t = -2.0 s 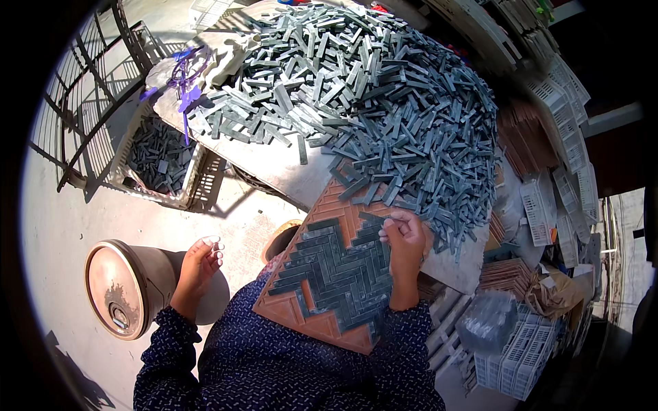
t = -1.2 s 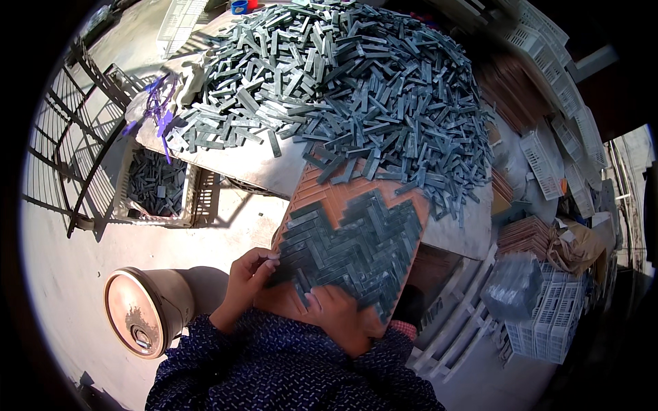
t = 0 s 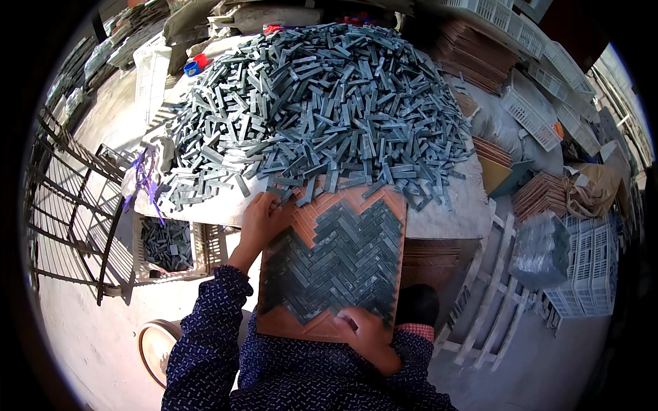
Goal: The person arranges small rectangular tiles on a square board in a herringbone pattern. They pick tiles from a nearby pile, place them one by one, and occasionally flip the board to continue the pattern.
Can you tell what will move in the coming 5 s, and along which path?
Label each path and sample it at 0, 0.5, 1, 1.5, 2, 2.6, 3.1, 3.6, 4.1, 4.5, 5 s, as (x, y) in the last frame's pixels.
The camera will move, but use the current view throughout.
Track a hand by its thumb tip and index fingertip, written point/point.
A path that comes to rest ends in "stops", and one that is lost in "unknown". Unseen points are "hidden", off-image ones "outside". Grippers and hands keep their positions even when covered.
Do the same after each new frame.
small gray-green stone tile: (285, 196) (280, 226) (279, 224) (278, 225) hidden hidden hidden hidden hidden hidden hidden
small gray-green stone tile: hidden (279, 192) (279, 192) (279, 192) (281, 194) (290, 225) (301, 233) hidden hidden hidden hidden
small gray-green stone tile: hidden hidden hidden hidden hidden (288, 186) (288, 186) (299, 193) (303, 212) (298, 221) (300, 222)
left hand: (280, 209)/(276, 200) (271, 237)/(270, 227) (269, 237)/(266, 228) (261, 229)/(265, 225) (274, 197)/(273, 188) (278, 223)/(283, 220) (298, 229)/(307, 234) (312, 200)/(301, 188) (288, 218)/(289, 212) (288, 212)/(293, 213) (296, 220)/(302, 215)

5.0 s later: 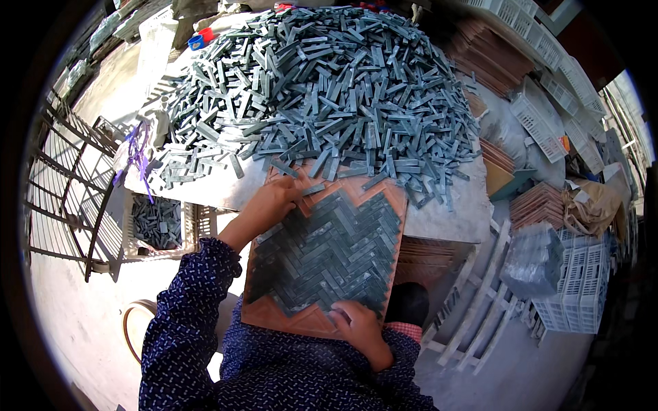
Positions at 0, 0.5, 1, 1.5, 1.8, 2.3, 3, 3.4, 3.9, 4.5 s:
small gray-green stone tile: (284, 167) (284, 167) (299, 197) (301, 200) hidden hidden hidden hidden hidden hidden
small gray-green stone tile: hidden hidden hidden hidden (285, 168) (276, 193) (278, 198) hidden hidden hidden
small gray-green stone tile: hidden hidden hidden hidden hidden (286, 165) (286, 165) (290, 159) (273, 193) (280, 188)
left hand: (291, 206)/(297, 201) (301, 193)/(301, 185) (285, 195)/(293, 193) (298, 196)/(306, 193) (272, 164)/(270, 156) (267, 202)/(266, 191) (271, 199)/(270, 192) (290, 166)/(288, 153) (267, 201)/(266, 194) (273, 195)/(270, 192)

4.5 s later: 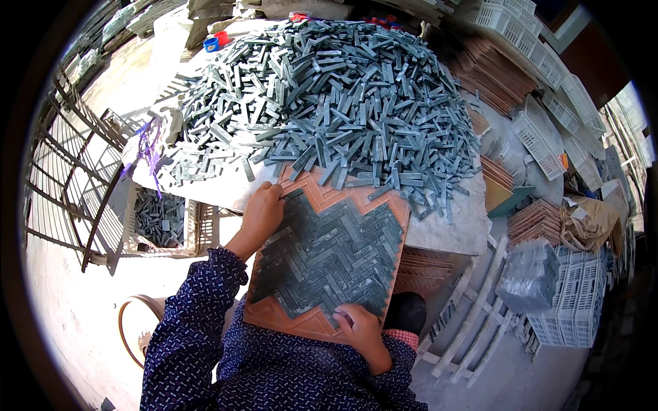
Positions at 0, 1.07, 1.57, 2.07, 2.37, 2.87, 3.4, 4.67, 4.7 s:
small gray-green stone tile: hidden hidden (302, 178) (315, 176) (305, 190) (312, 199) hidden hidden hidden
left hand: (282, 200)/(279, 198) (277, 190)/(278, 188) (304, 185)/(300, 177) (304, 181)/(306, 176) (299, 182)/(302, 182) (312, 196)/(314, 196) (345, 190)/(334, 172) (323, 202)/(326, 196) (322, 203)/(326, 196)

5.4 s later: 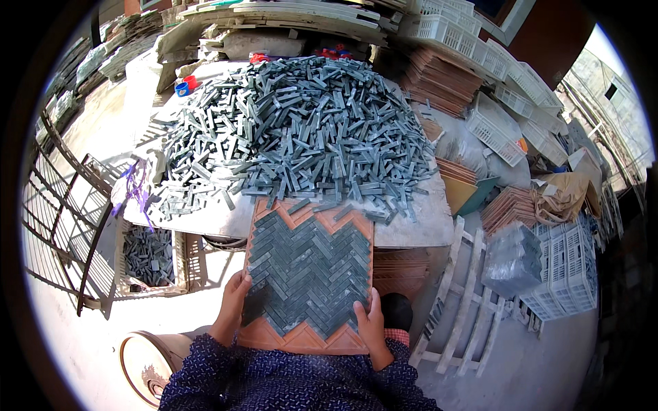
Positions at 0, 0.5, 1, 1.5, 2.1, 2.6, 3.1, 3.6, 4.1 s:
empty orange mold tray: hidden hidden hidden hidden hidden (381, 294) (377, 297) (405, 317) (490, 317)
left hand: (249, 277)/(254, 272) (255, 214)/(246, 197) (296, 216)/(289, 206) (285, 214)/(285, 209) (275, 214)/(277, 189) (269, 216)/(269, 195) (271, 218)/(270, 195) (262, 200)/(259, 180) (279, 246)/(271, 219)
right hand: (356, 301)/(372, 287) (376, 234)/(379, 216) (343, 227)/(331, 212) (338, 214)/(338, 206) (409, 243)/(408, 244) (384, 271)/(381, 275) (381, 285)/(389, 294) (411, 312)/(408, 311) (511, 349)/(514, 334)

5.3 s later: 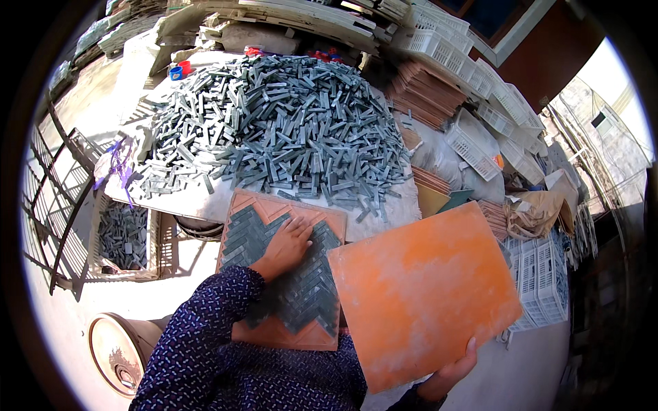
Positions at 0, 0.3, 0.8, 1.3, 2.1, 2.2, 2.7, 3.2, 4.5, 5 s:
empty orange mold tray: (424, 296) (416, 297) (405, 293) (393, 296) (388, 299) (387, 300) (379, 296) (310, 295) (435, 281) (293, 278)
left hand: (311, 246)/(311, 224) (312, 251)/(316, 232) (315, 239)/(314, 227) (310, 234)/(313, 228) (308, 229)/(310, 225) (307, 228)/(308, 226) (310, 226)/(311, 225) (232, 289)/(237, 289) (398, 395)/(434, 351) (221, 303)/(220, 301)
right hand: (474, 339)/(470, 318) (468, 338)/(460, 318) (457, 336)/(458, 312) (446, 336)/(449, 310) (438, 339)/(438, 315) (438, 339)/(438, 314) (436, 333)/(432, 307) (382, 300)/(375, 287) (402, 295)/(380, 290) (355, 279)/(355, 269)

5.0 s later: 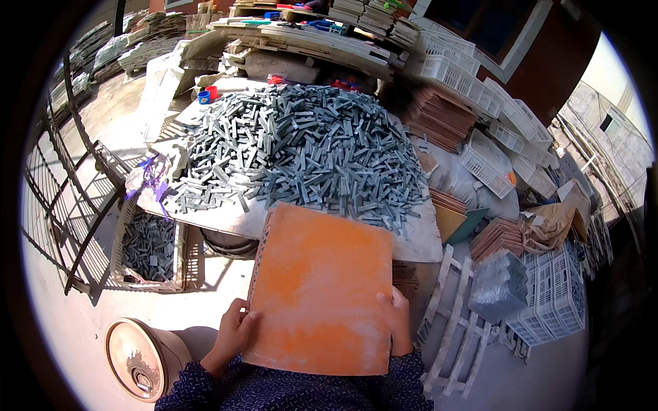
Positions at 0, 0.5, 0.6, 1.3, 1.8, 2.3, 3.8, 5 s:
orange mold tray with herringbone tiles: (261, 257) hidden hidden hidden hidden (312, 288) hidden (310, 291)
empty orange mold tray: (323, 291) (311, 288) stops
left hand: (254, 312)/(252, 310) (246, 301)/(241, 303) (246, 299)/(239, 302) (244, 296)/(238, 305) (247, 279)/(253, 281) (256, 263)/(257, 254) (272, 245)/(271, 223) (274, 253)/(278, 254)
right hand: (380, 293)/(379, 284) (359, 288)/(368, 287) (356, 290)/(369, 287) (355, 294)/(369, 282) (357, 310)/(361, 297) (358, 303)/(367, 289) (354, 268)/(367, 252) (361, 271)/(354, 270)

